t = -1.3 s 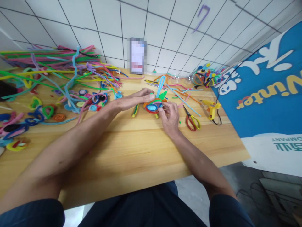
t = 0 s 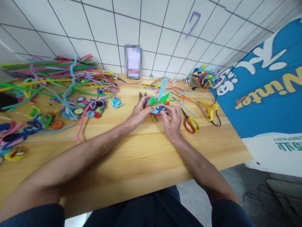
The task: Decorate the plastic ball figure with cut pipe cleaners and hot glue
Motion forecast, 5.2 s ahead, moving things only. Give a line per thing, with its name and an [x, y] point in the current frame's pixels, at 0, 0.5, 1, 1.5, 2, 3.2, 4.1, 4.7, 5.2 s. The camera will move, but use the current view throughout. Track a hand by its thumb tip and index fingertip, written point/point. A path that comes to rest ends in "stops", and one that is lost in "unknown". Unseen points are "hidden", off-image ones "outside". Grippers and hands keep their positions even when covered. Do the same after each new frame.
decorated plastic ball figure: [158, 107] [156, 108] [153, 110] [149, 112] stops
left hand: [156, 107]/[153, 98] [155, 108]/[152, 99] [152, 110]/[149, 100] [149, 114]/[145, 103] [150, 115]/[145, 103] stops
right hand: [162, 111]/[162, 106] [161, 111]/[161, 107] [159, 114]/[158, 109] [157, 117]/[155, 111] stops

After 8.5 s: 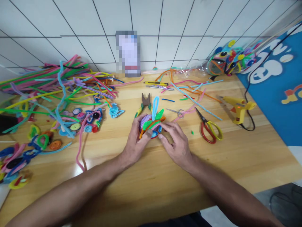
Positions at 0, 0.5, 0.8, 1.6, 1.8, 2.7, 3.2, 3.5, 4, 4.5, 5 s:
right hand: [160, 134]/[157, 123] [161, 133]/[159, 125] [161, 133]/[158, 125] [162, 133]/[158, 125] [163, 131]/[159, 124] [168, 128]/[165, 122] [160, 136]/[157, 123] [155, 140]/[150, 127] [155, 141]/[150, 128] [154, 143]/[151, 127] [153, 142]/[149, 130]

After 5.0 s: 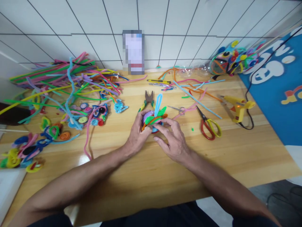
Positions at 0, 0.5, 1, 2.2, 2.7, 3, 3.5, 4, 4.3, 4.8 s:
decorated plastic ball figure: [153, 122] [153, 122] [153, 122] [153, 122] [153, 122] [153, 122] [153, 122] [153, 120] [154, 119] [150, 111]
left hand: [153, 125]/[150, 113] [153, 125]/[150, 113] [154, 126]/[151, 113] [154, 123]/[151, 112] [154, 123]/[150, 113] [154, 123]/[151, 113] [154, 123]/[151, 113] [148, 120]/[148, 109] [150, 120]/[148, 109] [145, 109]/[146, 103]
right hand: [156, 136]/[153, 124] [155, 136]/[155, 120] [155, 136]/[155, 121] [159, 132]/[158, 117] [162, 131]/[158, 118] [157, 139]/[152, 128] [157, 136]/[156, 124] [161, 127]/[165, 118] [160, 126]/[167, 111] [155, 118]/[158, 114]

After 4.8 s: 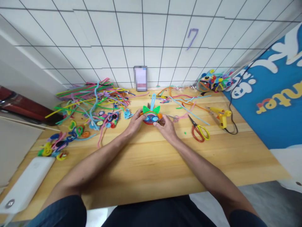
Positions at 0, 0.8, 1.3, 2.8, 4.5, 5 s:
long light blue pipe cleaner: [190, 112] [190, 112] [190, 112] [190, 112] [184, 111] [181, 112]
left hand: [147, 115]/[148, 111] [151, 120]/[147, 111] [151, 120]/[146, 112] [149, 119]/[145, 111] [174, 158]/[168, 162] [174, 165]/[169, 166]
right hand: [154, 122]/[157, 120] [156, 124]/[157, 114] [153, 125]/[153, 114] [143, 147]/[144, 146] [194, 124]/[197, 130] [197, 99]/[199, 103]

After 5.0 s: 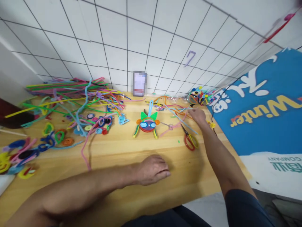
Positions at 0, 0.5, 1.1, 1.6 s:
short light blue pipe cleaner: [190, 109] [183, 119] [170, 139] [163, 145]
left hand: [171, 174]/[165, 175] [172, 175]/[164, 175] [163, 148]/[163, 153] [163, 145]/[159, 152]

